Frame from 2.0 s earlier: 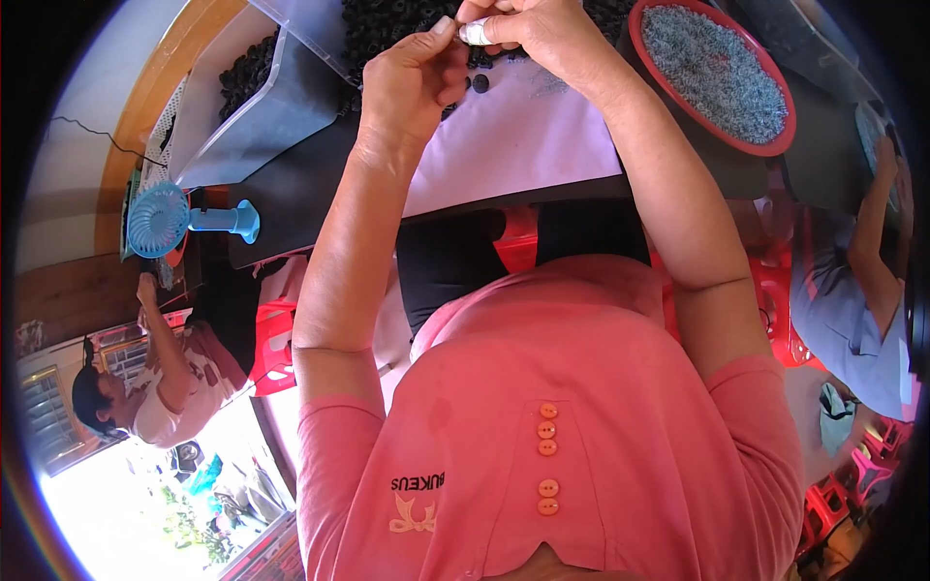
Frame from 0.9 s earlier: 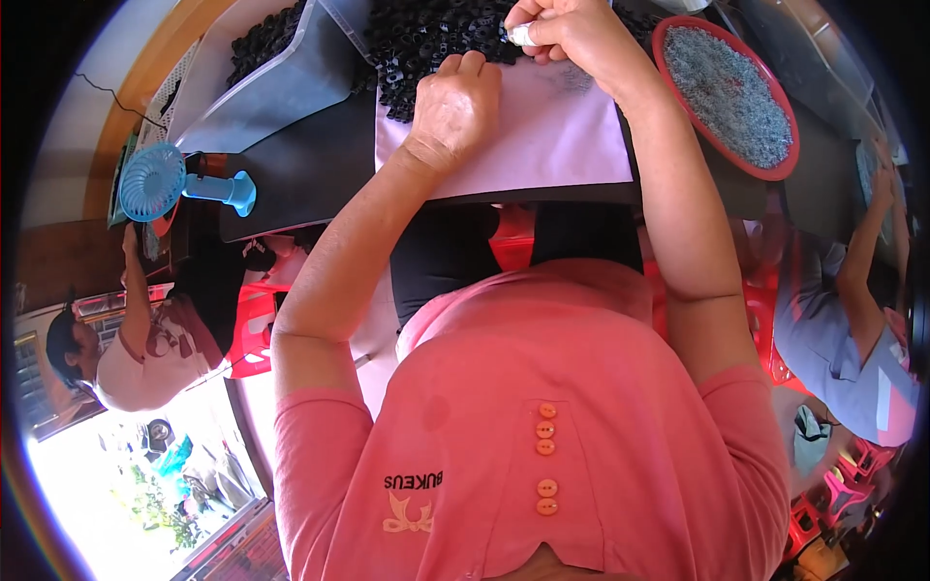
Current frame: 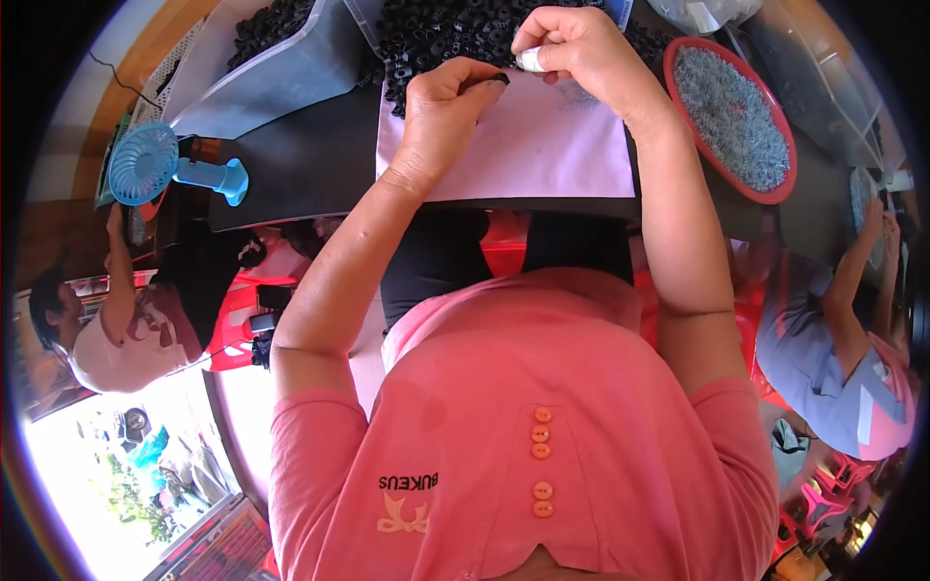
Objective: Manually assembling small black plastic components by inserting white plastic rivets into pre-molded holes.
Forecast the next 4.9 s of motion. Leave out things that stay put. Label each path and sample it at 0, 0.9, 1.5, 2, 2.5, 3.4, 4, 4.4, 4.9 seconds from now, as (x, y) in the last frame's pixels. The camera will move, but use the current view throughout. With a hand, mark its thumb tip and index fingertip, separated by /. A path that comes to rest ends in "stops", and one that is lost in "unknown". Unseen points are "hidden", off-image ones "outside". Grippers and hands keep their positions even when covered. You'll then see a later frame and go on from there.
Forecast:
small black plastic part: (500, 78) (396, 78) (414, 95) (429, 110) (425, 109) (462, 84) (466, 86) (466, 89) (472, 96)
small black plastic part: hidden (476, 121) (476, 121) (462, 134) (459, 131) (478, 71) (476, 72) (479, 80) (484, 87)
left hand: (502, 86)/(502, 78) (398, 82)/(404, 77) unknown
right hand: (522, 58)/(523, 56) (497, 61)/(482, 54) (487, 112)/(483, 107) (467, 129)/(466, 120) (461, 135)/(462, 128) (484, 64)/(473, 64) (480, 68)/(467, 61) (485, 75)/(465, 67) (493, 77)/(464, 67)

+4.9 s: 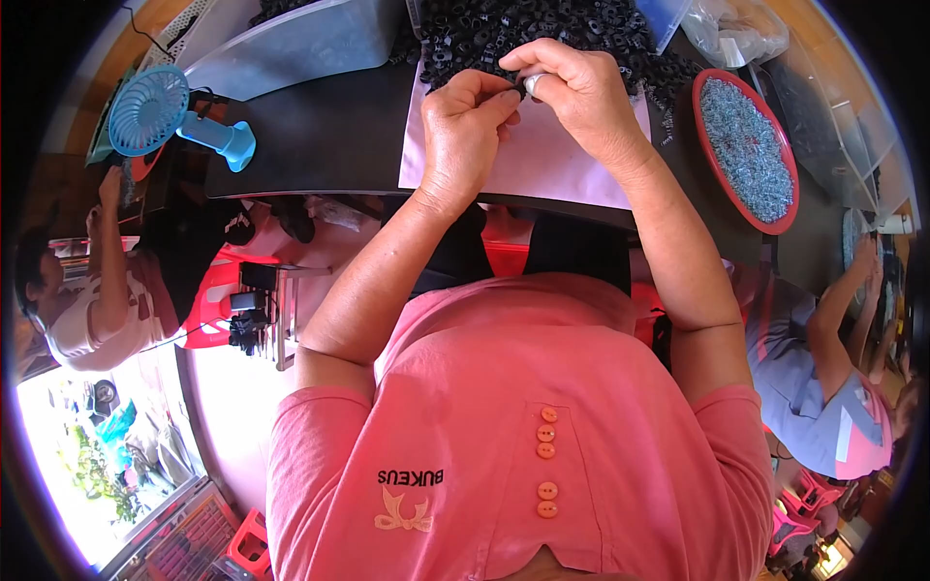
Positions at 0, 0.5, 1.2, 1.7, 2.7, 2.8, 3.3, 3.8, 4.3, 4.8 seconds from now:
small black plastic part: (520, 84) (522, 86) (517, 91) (514, 84) (505, 93) (505, 96) hidden hidden hidden hidden
left hand: (515, 94)/(516, 90) (513, 95)/(514, 92) (508, 96)/(506, 98) (509, 93)/(505, 97) (489, 79)/(497, 92) (489, 80)/(496, 93) outside (603, 123)/(609, 112) (582, 127)/(585, 115) (579, 90)/(572, 85)
right hand: (537, 76)/(510, 61) (541, 80)/(513, 66) (510, 94)/(505, 88) (517, 87)/(509, 76) (504, 97)/(518, 93) (502, 99)/(520, 99) (703, 17)/(689, 11) (714, 27)/(708, 27) (691, 24)/(691, 24) (653, 23)/(653, 24)

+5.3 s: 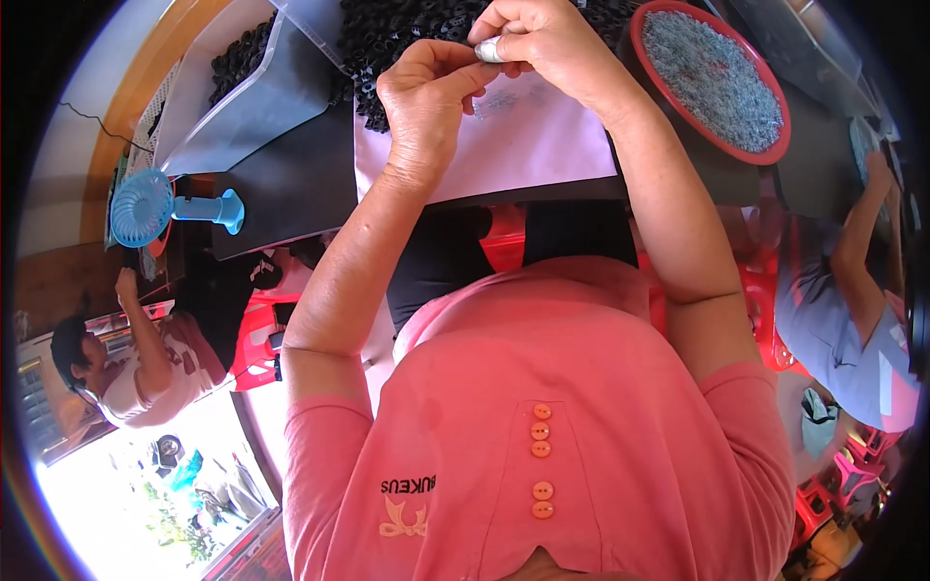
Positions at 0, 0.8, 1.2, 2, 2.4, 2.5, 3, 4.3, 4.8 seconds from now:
small black plastic part: hidden hidden (454, 74) hidden hidden hidden (465, 109) stops
left hand: (488, 68)/(477, 61) (391, 117)/(384, 111) (456, 85)/(448, 72) (481, 94)/(473, 83) (477, 101)/(466, 90) (477, 102)/(468, 91) (460, 116)/(468, 99) (462, 109)/(461, 102) (466, 115)/(465, 107)
right hand: (483, 48)/(483, 47) (489, 71)/(469, 67) (511, 23)/(504, 13) (501, 27)/(493, 19) (501, 27)/(493, 20) (501, 27)/(493, 20) (496, 28)/(489, 23) (474, 77)/(451, 71) (457, 96)/(443, 90)

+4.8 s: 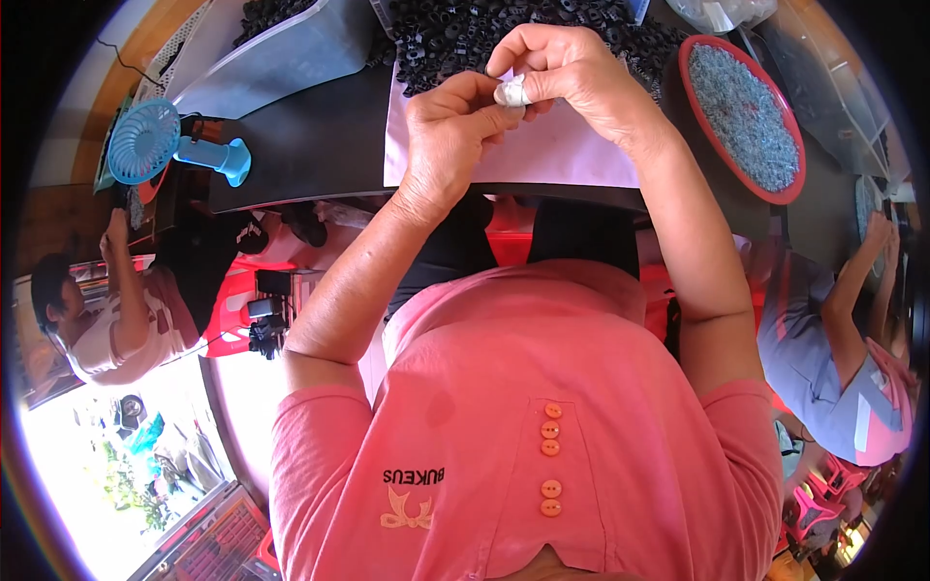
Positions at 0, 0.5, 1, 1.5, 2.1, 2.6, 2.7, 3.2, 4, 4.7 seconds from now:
small black plastic part: (509, 92) (507, 93) (500, 93) (476, 93) (446, 95) (447, 95) (447, 95) (450, 97) (464, 76) (477, 80)
small black plastic part: hidden hidden hidden (481, 93) (489, 89) (484, 93) (483, 92) (483, 103) (465, 66) (478, 72)
left hand: (514, 102)/(512, 95) (496, 91)/(499, 89) (490, 89)/(494, 91) (432, 76)/(440, 78) (433, 96)/(434, 95) (443, 98)/(441, 98) (443, 99)/(441, 99) (446, 100)/(442, 99) (456, 77)/(461, 77) (472, 81)/(474, 82)
right hand: (513, 81)/(498, 72) (516, 76)/(502, 75) (513, 83)/(497, 79) (513, 85)/(498, 72) (496, 80)/(495, 73) (505, 92)/(495, 85) (502, 92)/(493, 85) (496, 105)/(486, 96) (479, 58)/(467, 61) (492, 70)/(475, 61)

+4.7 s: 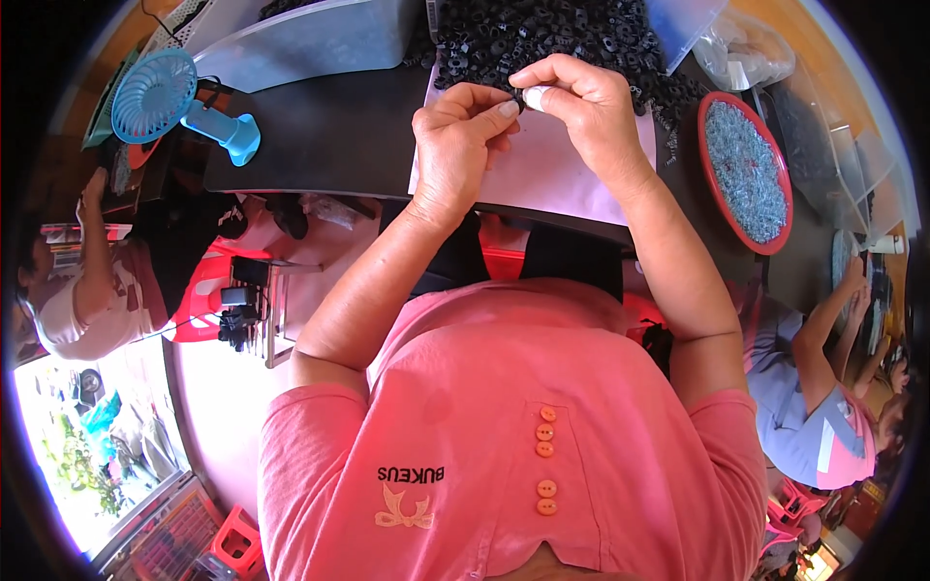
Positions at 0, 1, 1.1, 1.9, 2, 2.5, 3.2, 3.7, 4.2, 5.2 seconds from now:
small black plastic part: (520, 94) (538, 100) (538, 102) (523, 95) hidden hidden hidden hidden hidden hidden
left hand: (512, 102)/(513, 103) (533, 108)/(530, 109) (534, 109)/(530, 110) (513, 99)/(512, 101) (510, 97)/(510, 98) (521, 108)/(522, 111) (541, 79)/(536, 63) (573, 131)/(565, 114) (559, 69)/(554, 70) (554, 133)/(544, 119)
right hand: (535, 96)/(520, 83) (554, 90)/(538, 77) (553, 89)/(539, 77) (533, 112)/(514, 83) (521, 114)/(506, 85) (530, 123)/(515, 96) (664, 68)/(672, 54) (654, 82)/(658, 71) (595, 99)/(600, 91) (509, 269)/(509, 267)

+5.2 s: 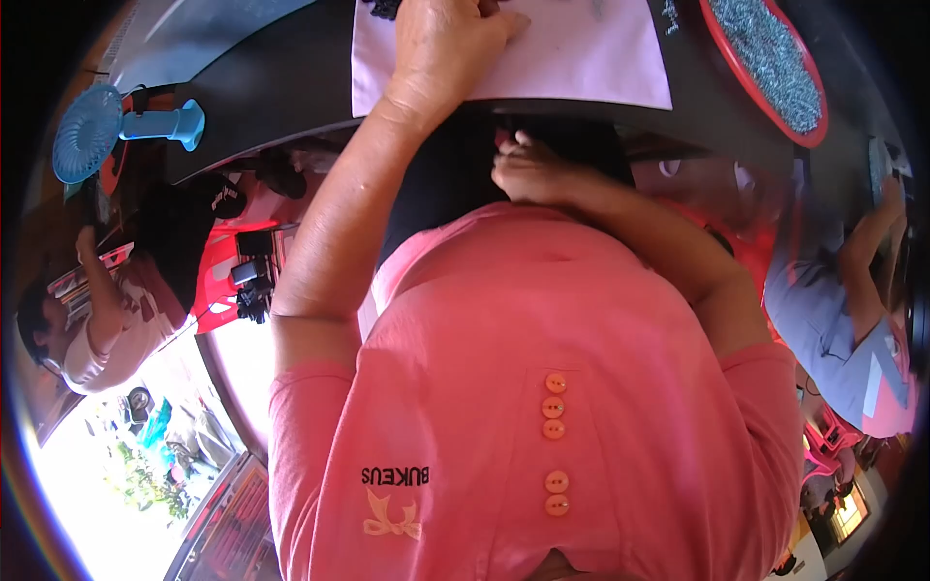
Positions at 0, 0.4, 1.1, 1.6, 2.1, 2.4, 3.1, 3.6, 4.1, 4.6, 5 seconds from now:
small black plastic part: hidden hidden hidden outside outside outside (403, 11) (416, 13) (417, 16) outside outside
left hand: (516, 14)/(500, 1) (504, 10)/outside outside outside outside outside (393, 13)/(394, 7) (412, 21)/(408, 14) (418, 24)/(410, 19) outside outside
right hand: (512, 181)/(513, 180) (515, 209)/(502, 209) outside outside outside outside outside outside outside outside outside

